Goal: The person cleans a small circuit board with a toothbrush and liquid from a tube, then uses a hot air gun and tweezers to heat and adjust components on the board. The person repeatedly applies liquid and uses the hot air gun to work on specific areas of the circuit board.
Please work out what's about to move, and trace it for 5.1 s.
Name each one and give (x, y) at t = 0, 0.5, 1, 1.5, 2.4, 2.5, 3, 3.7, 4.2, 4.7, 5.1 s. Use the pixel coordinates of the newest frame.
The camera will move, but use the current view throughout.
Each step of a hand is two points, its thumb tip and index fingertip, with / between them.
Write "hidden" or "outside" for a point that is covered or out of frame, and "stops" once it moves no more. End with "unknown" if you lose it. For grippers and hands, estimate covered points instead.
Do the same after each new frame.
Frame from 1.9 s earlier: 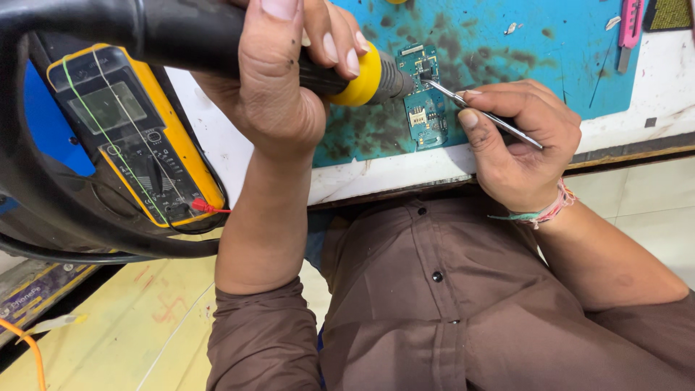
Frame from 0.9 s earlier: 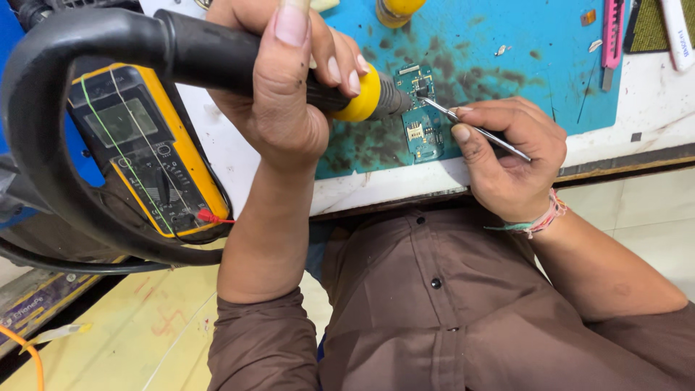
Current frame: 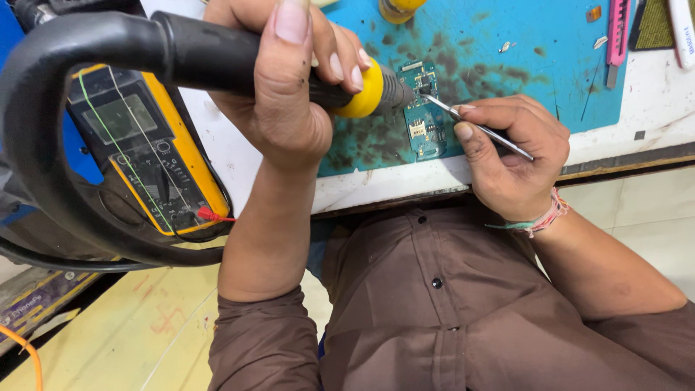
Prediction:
left hand: (286, 15)/(294, 49) (271, 10)/(281, 45) (278, 20)/(305, 52) (280, 26)/(312, 51) (282, 27)/(313, 52) (282, 27)/(313, 53) (282, 24)/(317, 52) (283, 21)/(313, 53) (282, 19)/(311, 56) (281, 23)/(309, 56) (276, 21)/(305, 55)

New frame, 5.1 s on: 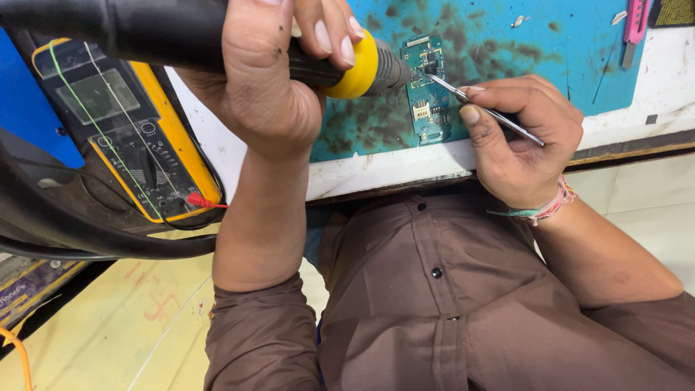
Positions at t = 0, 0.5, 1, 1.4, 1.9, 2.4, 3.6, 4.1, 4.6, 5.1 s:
black and yellow hot air gun: (300, 61) (300, 60) (299, 60) (299, 60) (299, 59) (280, 78) outside (20, 208) stops
curved metal tweezers: (486, 110) (486, 108) (484, 107) (484, 107) (483, 106) (487, 106) (486, 113) (499, 108) (510, 109) (511, 112)
left hand: outside/(301, 31) outside/(302, 32) outside/(300, 30) outside/(298, 33) outside/(298, 33) (213, 22)/(245, 45) outside/(26, 202) (220, 206)/(241, 175) (430, 134)/(390, 92) (414, 137)/(390, 90)
right hand: (464, 105)/(475, 95) (461, 103)/(475, 99) (460, 102)/(475, 98) (459, 103)/(474, 99) (459, 103)/(473, 99) (467, 103)/(481, 94) (471, 111)/(484, 102) (485, 110)/(499, 90) (498, 111)/(513, 87) (498, 106)/(506, 93)

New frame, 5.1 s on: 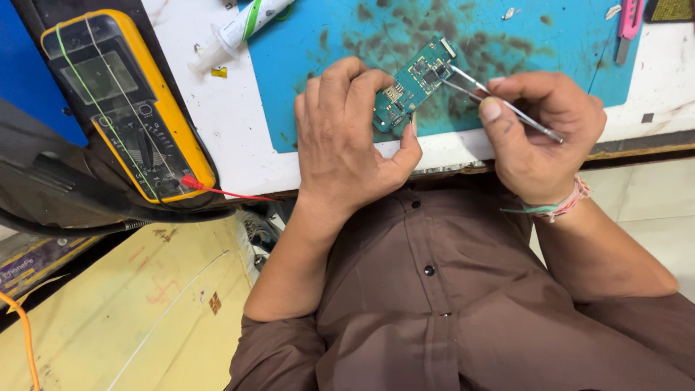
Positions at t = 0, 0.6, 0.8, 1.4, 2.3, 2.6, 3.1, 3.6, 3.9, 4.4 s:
curved metal tweezers: (503, 104) (483, 103) (482, 103) (482, 102) (483, 102) (490, 100) (508, 94) (525, 94) (510, 97) (500, 89)
small green circuit board: (414, 85) (414, 82) (414, 81) (414, 79) (412, 79) (413, 79) (415, 87) (424, 104) stops
white and green flux syringe tube: (241, 29) (241, 29) (241, 29) (241, 29) (241, 29) (241, 29) (241, 29) (250, 18) (284, 52) (348, 91)
left hand: (408, 128)/(384, 79) (411, 123)/(386, 77) (410, 124)/(388, 78) (410, 122)/(387, 78) (410, 123)/(386, 79) (409, 122)/(388, 80) (403, 128)/(391, 76) (283, 54)/(249, 5) (298, 71)/(279, 46) (361, 103)/(347, 79)
right hand: (490, 98)/(499, 86) (469, 99)/(482, 94) (467, 100)/(481, 94) (468, 98)/(480, 92) (469, 96)/(481, 90) (478, 97)/(492, 85) (502, 94)/(508, 78) (500, 98)/(517, 69) (491, 103)/(502, 81) (487, 91)/(491, 83)

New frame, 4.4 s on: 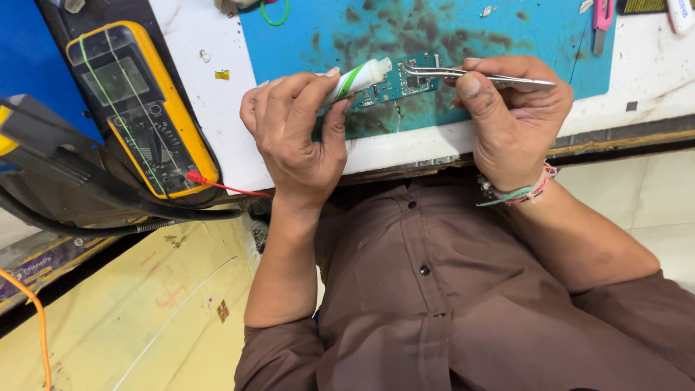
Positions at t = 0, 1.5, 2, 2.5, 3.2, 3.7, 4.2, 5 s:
small green circuit board: (395, 83) (395, 83) (395, 83) (395, 83) (395, 83) (376, 75) (380, 71) (383, 78)
white and green flux syringe tube: (339, 88) (348, 95) (347, 95) (347, 94) (277, 47) (266, 58) stops
left hand: (349, 98)/(334, 74) (358, 108)/(341, 84) (355, 106)/(341, 80) (354, 104)/(345, 79) (297, 65)/(271, 35) (384, 110)/(364, 72) (388, 108)/(364, 72) (390, 106)/(364, 73)
right hand: (468, 81)/(472, 74) (474, 83)/(478, 80) (472, 83)/(475, 81) (472, 87)/(479, 77) (471, 82)/(484, 64) (468, 83)/(470, 74) (473, 78)/(474, 74) (471, 79)/(469, 77)

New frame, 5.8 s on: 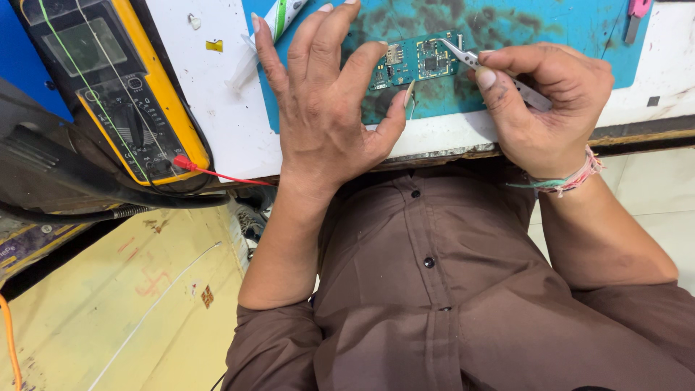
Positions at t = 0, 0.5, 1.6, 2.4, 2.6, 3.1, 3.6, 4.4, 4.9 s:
black and yellow hot air gun: (11, 149) (11, 149) (11, 149) (11, 149) (11, 149) outside (222, 116) (329, 205) (275, 75)
curved metal tweezers: (496, 75) (482, 87) (457, 100) (532, 100) (517, 91) (480, 94) (393, 223) (286, 221) (542, 63)
right hand: (487, 70)/(489, 66) (477, 88)/(481, 78) (454, 113)/(463, 95) (521, 103)/(528, 85) (502, 107)/(502, 80) (444, 120)/(456, 91) (385, 220)/(375, 229) (328, 263)/(304, 252) (552, 71)/(538, 52)

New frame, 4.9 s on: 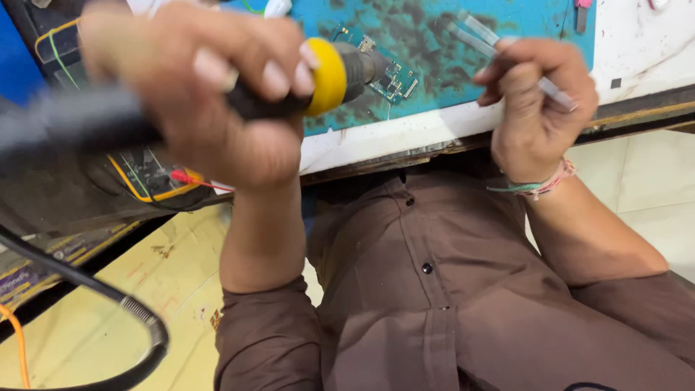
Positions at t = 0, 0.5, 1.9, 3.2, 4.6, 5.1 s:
black and yellow hot air gun: (255, 96) (293, 32) (289, 34) (291, 32) (289, 32) (285, 30)
curved metal tweezers: (513, 63) (485, 78) (481, 78) (484, 81) (480, 82) (478, 85)
left hand: (196, 68)/(210, 62) outside outside/(281, 6) outside outside outside
right hand: (522, 70)/(508, 53) (471, 81)/(480, 63) (466, 75)/(472, 70) (471, 74)/(479, 75) (467, 79)/(473, 77) (467, 80)/(472, 79)

